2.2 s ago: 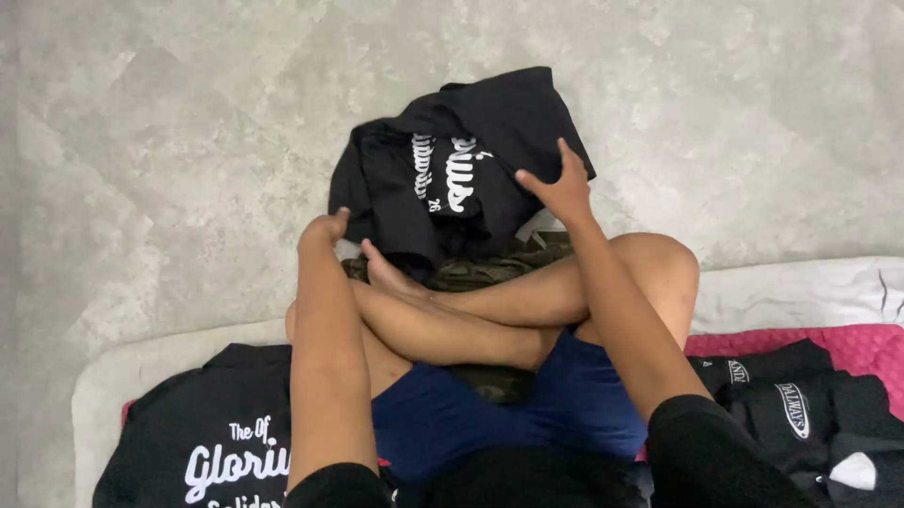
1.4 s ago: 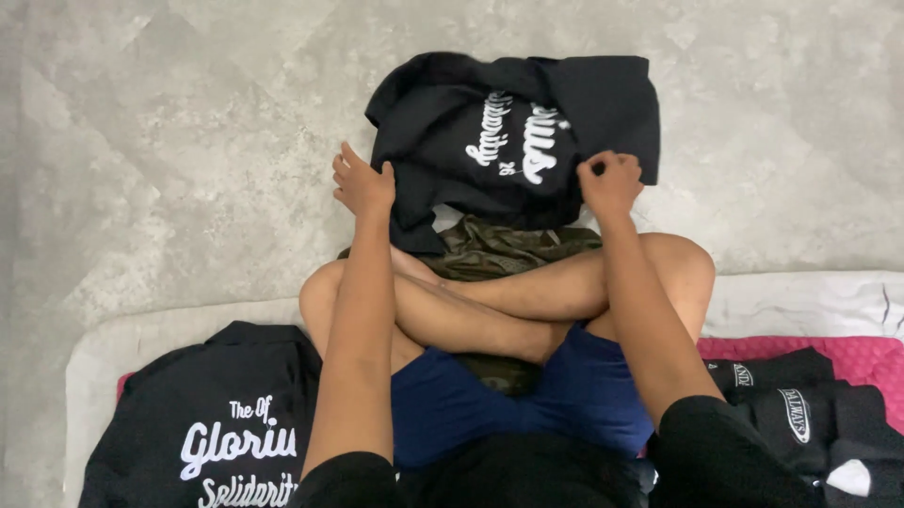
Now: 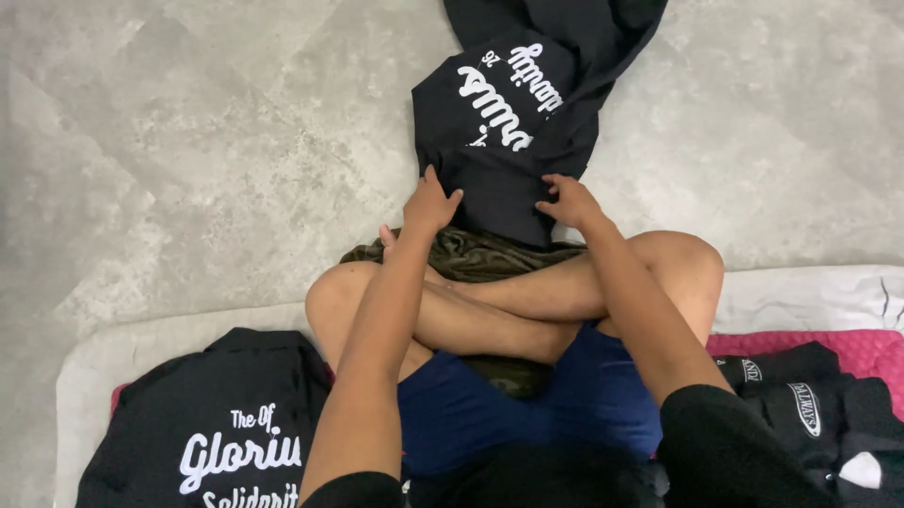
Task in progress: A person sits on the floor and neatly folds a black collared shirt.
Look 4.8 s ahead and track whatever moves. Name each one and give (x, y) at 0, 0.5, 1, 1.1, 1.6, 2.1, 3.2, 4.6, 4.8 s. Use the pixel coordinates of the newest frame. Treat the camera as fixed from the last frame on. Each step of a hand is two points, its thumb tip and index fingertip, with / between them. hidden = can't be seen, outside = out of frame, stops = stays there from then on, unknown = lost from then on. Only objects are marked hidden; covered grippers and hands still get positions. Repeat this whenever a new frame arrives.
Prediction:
black collared shirt with white lettering: (523, 106) (528, 106) (523, 111) (521, 111) (531, 118) (519, 123) (518, 114) (540, 124) (543, 125)
left hand: (460, 190)/(429, 169) (444, 163)/(431, 159) (559, 258)/(562, 241) (559, 284)/(567, 273) (438, 191)/(395, 201) (428, 176)/(374, 193) (494, 222)/(475, 198) (490, 224)/(459, 198) (492, 226)/(462, 200)
right hand: (537, 205)/(544, 178) (560, 185)/(579, 166) (560, 149)/(536, 178) (559, 141)/(543, 167) (586, 158)/(581, 151) (509, 238)/(513, 228) (630, 129)/(618, 141) (741, 176)/(733, 177) (745, 178)/(741, 191)

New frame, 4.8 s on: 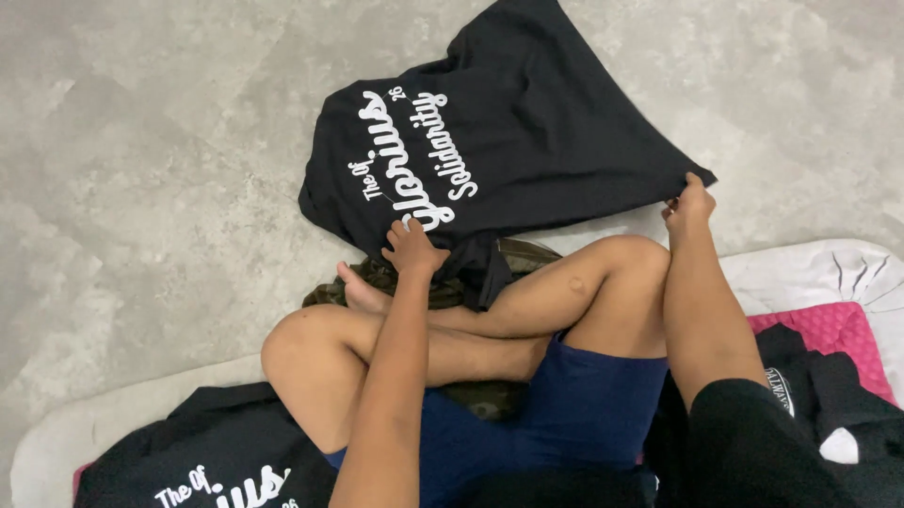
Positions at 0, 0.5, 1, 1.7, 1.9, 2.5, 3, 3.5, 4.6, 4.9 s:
black collared shirt with white lettering: (487, 144) (499, 152) (497, 157) (491, 160) (490, 159) (489, 145) (506, 161) (486, 138) (499, 149) (491, 147)
left hand: (447, 251)/(415, 228) (451, 260)/(427, 217) (453, 271)/(430, 231) (440, 204)/(421, 184) (456, 220)/(432, 197) (463, 213)/(437, 189) (463, 214)/(445, 206) (465, 215)/(438, 191) stops
right hand: (689, 173)/(688, 185) (599, 174)/(601, 158) (538, 249)/(537, 230) (543, 244)/(538, 247) (535, 233)/(532, 237) (412, 75)/(401, 70) (435, 158)/(435, 164) (415, 32)/(421, 14) (538, 83)/(559, 51) (404, 111)/(393, 84)

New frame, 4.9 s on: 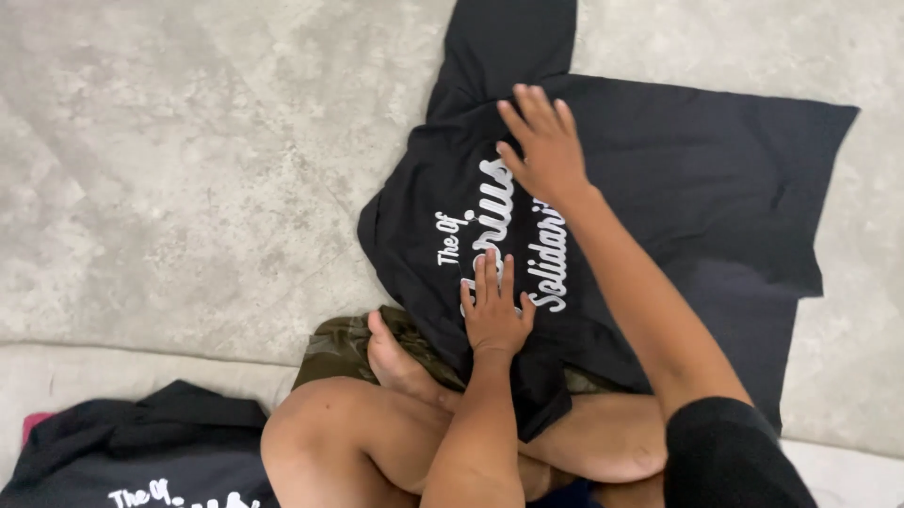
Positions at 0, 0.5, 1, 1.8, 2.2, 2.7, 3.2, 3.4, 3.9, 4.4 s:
black collared shirt with white lettering: (593, 237) (594, 232) (589, 230) (592, 233) (592, 231) (593, 230) (589, 229) (590, 241) (586, 250) (508, 209)
left hand: (523, 295)/(508, 255) (524, 293)/(508, 255) (522, 294)/(506, 255) (522, 295)/(505, 256) (522, 296)/(506, 256) (522, 295)/(506, 256) (521, 297)/(504, 258) (518, 299)/(506, 260) (523, 308)/(494, 255) (463, 286)/(411, 227)
right hand: (502, 143)/(503, 103) (493, 63)/(484, 48) (577, 40)/(569, 44) (579, 49)/(575, 43) (572, 50)/(570, 46) (668, 85)/(670, 82) (680, 112)/(723, 75) (653, 206)/(685, 173) (569, 328)/(592, 284) (606, 281)/(645, 253)

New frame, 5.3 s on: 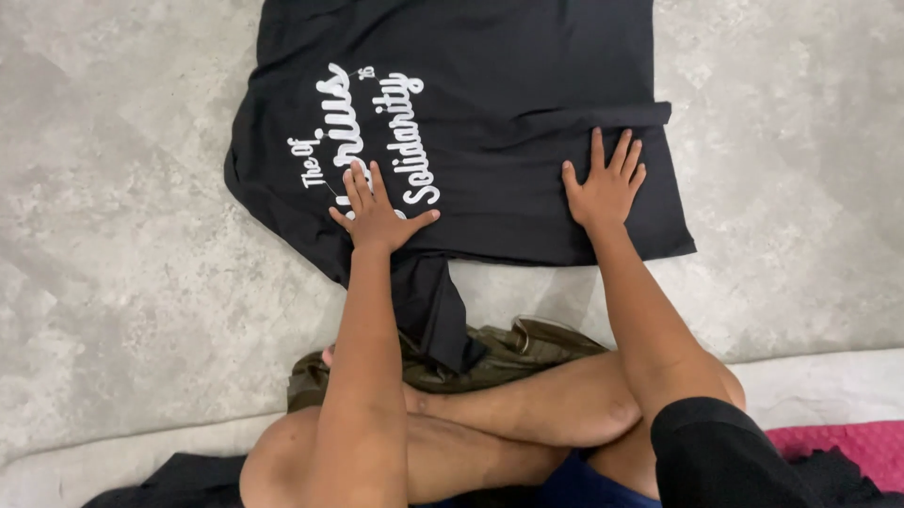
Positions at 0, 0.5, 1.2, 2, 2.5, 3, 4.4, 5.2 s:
black collared shirt with white lettering: (455, 127) (461, 106) (472, 120) (476, 129) (477, 141) (480, 143) (476, 138) (479, 136)
left hand: (440, 214)/(372, 163) (448, 187)/(381, 135) (456, 207)/(392, 152) (396, 289)/(337, 281) (371, 282)/(345, 281) (384, 314)/(362, 306) (422, 308)/(422, 287) (436, 317)/(421, 310)
right hand: (567, 161)/(598, 131) (564, 157)/(591, 119) (573, 202)/(601, 160) (480, 335)/(480, 309) (482, 361)/(483, 323) (488, 355)/(483, 336) (580, 299)/(571, 277) (581, 289)/(568, 267)

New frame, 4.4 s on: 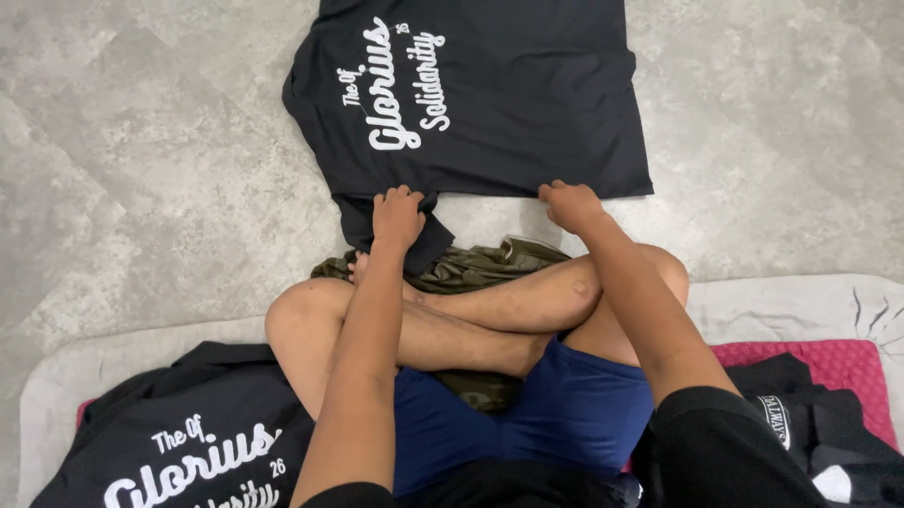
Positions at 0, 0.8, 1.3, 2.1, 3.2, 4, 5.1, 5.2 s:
black collared shirt with white lettering: (469, 85) (471, 83) (474, 84) (474, 98) (483, 96) stops
left hand: (419, 213)/(419, 199) (430, 217)/(418, 212) (433, 218)/(423, 212) (441, 204)/(424, 203) (517, 199)/(499, 173) (519, 198)/(501, 169) (408, 188)/(411, 188) (373, 206)/(353, 209)
right hand: (552, 212)/(545, 196) (554, 210)/(544, 193) (567, 206)/(549, 185) (550, 220)/(555, 208) (572, 128)/(585, 105) (562, 33)/(578, 8) (452, 231)/(461, 215) (439, 258)/(449, 240)

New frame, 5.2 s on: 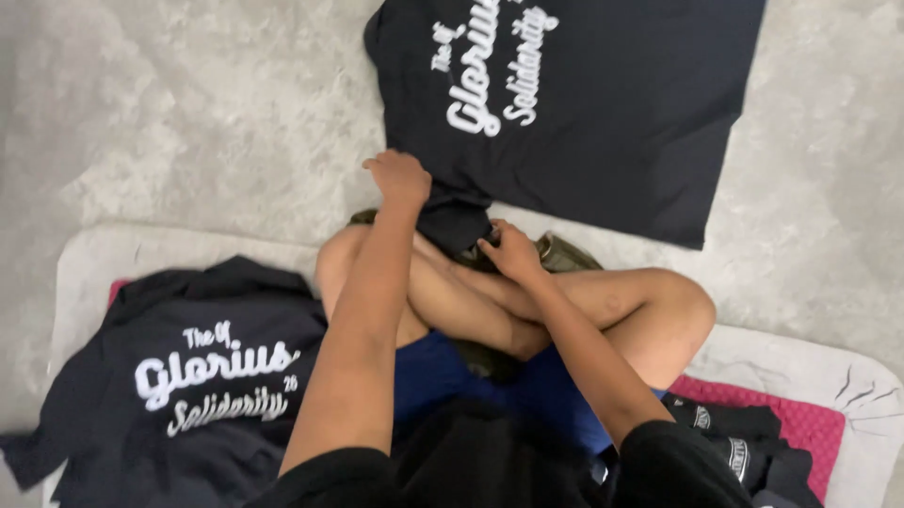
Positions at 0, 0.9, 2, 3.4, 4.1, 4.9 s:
black collared shirt with white lettering: (565, 82) (555, 100) stops
left hand: (424, 169)/(403, 166) (483, 194)/(450, 124) (430, 178)/(433, 160) (389, 171)/(370, 190) (422, 45)/(402, 39) (435, 58)/(428, 53)
right hand: (477, 240)/(488, 223) (511, 195)/(513, 213) (470, 258)/(473, 252) (718, 234)/(709, 232) (713, 146)/(725, 154) (732, 160)/(752, 153)

